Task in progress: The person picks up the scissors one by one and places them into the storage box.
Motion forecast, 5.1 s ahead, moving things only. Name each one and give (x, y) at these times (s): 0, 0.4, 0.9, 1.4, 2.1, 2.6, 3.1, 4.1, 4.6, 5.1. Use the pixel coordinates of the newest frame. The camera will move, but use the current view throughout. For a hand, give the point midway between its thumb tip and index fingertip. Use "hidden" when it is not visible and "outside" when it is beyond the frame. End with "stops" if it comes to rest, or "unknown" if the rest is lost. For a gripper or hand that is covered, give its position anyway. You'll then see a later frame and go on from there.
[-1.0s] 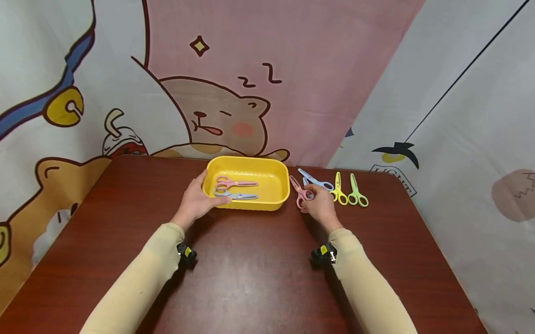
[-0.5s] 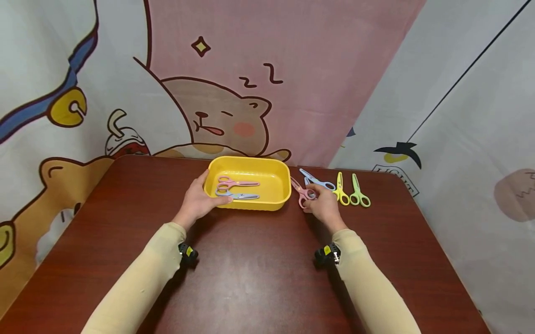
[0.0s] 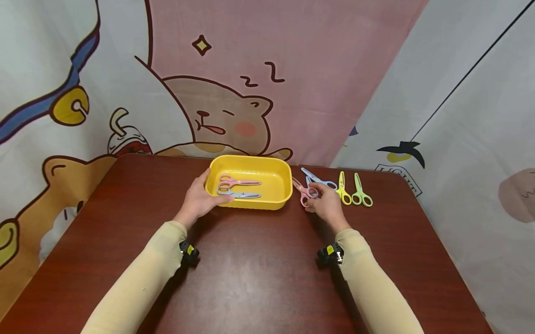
pink scissors: (303, 192) (304, 191) (305, 189) (306, 183) (308, 174) (303, 174) (297, 174) (284, 174) (279, 175) (275, 175)
right hand: (314, 194) (315, 193) (316, 192) (318, 188) (322, 181) (317, 179) (311, 178) (300, 177) (294, 177) (289, 178)

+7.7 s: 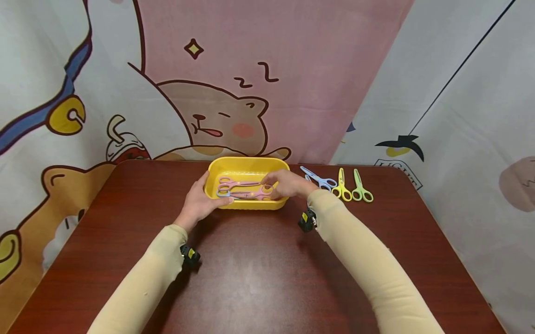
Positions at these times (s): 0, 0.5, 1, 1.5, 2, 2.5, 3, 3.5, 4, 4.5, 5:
light blue scissors: (308, 178) (308, 178) (308, 178) (308, 178) (308, 178) (308, 178) (308, 178) (308, 178) (308, 178) (313, 194) (313, 193)
right hand: (272, 191) (272, 189) (276, 187) (281, 185) (289, 185) (300, 185) (313, 188) (321, 192) (324, 197) (321, 200) (321, 202)

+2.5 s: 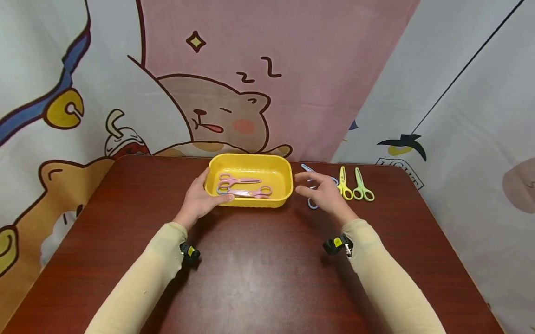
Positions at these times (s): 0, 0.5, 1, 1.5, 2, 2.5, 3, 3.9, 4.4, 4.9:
light blue scissors: (312, 199) (312, 199) (312, 199) (312, 199) (316, 193) stops
right hand: (302, 184) (315, 186) (323, 190) (325, 196) (322, 199) (322, 200) (322, 199) (323, 196) stops

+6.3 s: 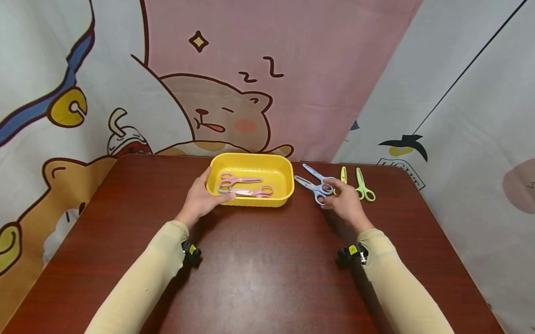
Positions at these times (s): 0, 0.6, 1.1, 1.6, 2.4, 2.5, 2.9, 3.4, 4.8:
light blue scissors: (314, 188) (314, 184) (316, 179) (316, 177) (305, 173) (303, 172) (297, 170) (286, 166) (267, 162)
right hand: (330, 191) (330, 186) (332, 182) (333, 179) (323, 174) (322, 174) (315, 171) (303, 168) (283, 162)

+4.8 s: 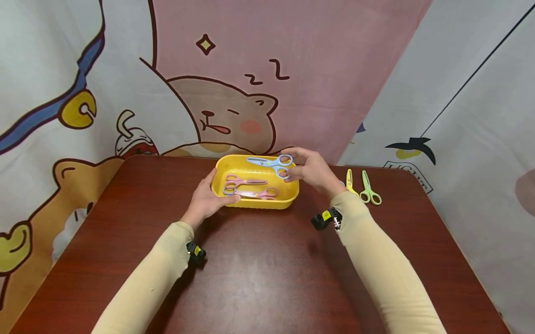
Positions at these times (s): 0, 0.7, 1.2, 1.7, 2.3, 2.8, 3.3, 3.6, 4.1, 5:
light blue scissors: (272, 164) (263, 162) (255, 160) (251, 162) (249, 165) (246, 168) (245, 172) (244, 174) (248, 178) (248, 178)
right hand: (288, 164) (281, 160) (271, 158) (268, 159) (266, 162) (262, 164) (260, 169) (261, 172) (264, 170) (269, 170)

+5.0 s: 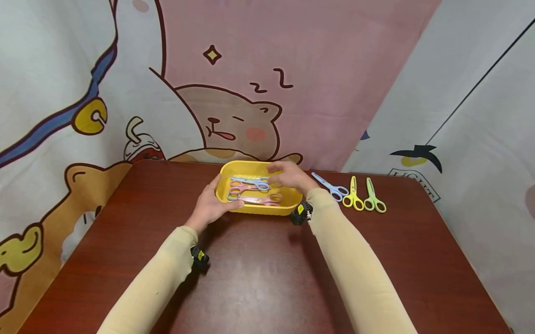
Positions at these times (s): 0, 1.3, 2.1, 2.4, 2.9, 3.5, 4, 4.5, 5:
right hand: (273, 175) (290, 177) (313, 180) (322, 179) (332, 183) (342, 184) (345, 186) (343, 189) (343, 191)

